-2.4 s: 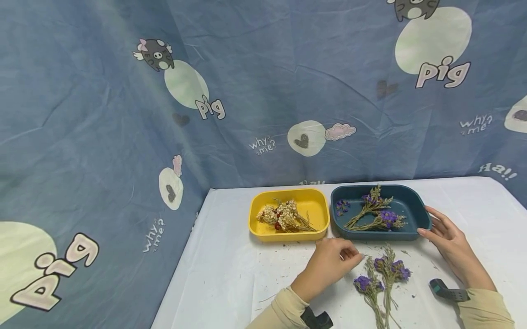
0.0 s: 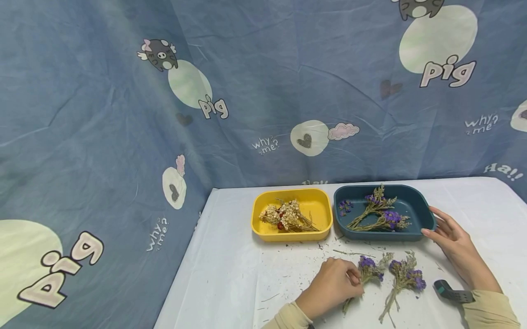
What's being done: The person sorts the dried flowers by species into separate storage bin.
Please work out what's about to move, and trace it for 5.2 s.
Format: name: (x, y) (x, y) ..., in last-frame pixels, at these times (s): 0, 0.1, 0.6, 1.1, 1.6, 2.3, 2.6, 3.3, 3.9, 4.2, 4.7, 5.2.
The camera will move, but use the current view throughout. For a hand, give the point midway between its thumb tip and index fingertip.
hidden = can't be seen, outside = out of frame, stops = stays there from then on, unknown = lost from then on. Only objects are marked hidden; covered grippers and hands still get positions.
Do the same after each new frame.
purple dried flower bunch: (368, 273) (368, 272) (369, 264) (370, 238) (371, 219) (379, 209) stops
left hand: (353, 284) (352, 282) (352, 273) (352, 247) (355, 225) (362, 214) (362, 214) (365, 214) (368, 228) (376, 249) (391, 286) (389, 290)

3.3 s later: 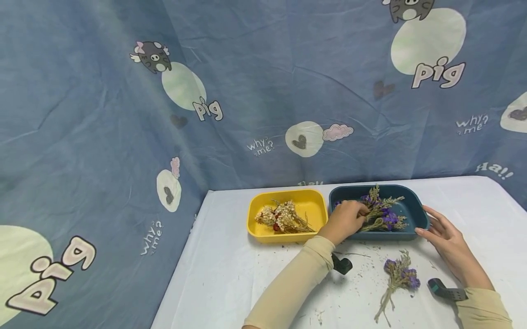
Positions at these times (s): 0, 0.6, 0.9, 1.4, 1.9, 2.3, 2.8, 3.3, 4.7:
purple dried flower bunch: (398, 279) (398, 279) (398, 279) (398, 279) (399, 278) (396, 274) (390, 262) (380, 246) (372, 206)
left hand: (360, 214) (362, 228) (371, 249) (385, 286) (383, 289) (378, 282) (371, 272) (360, 254) (352, 209)

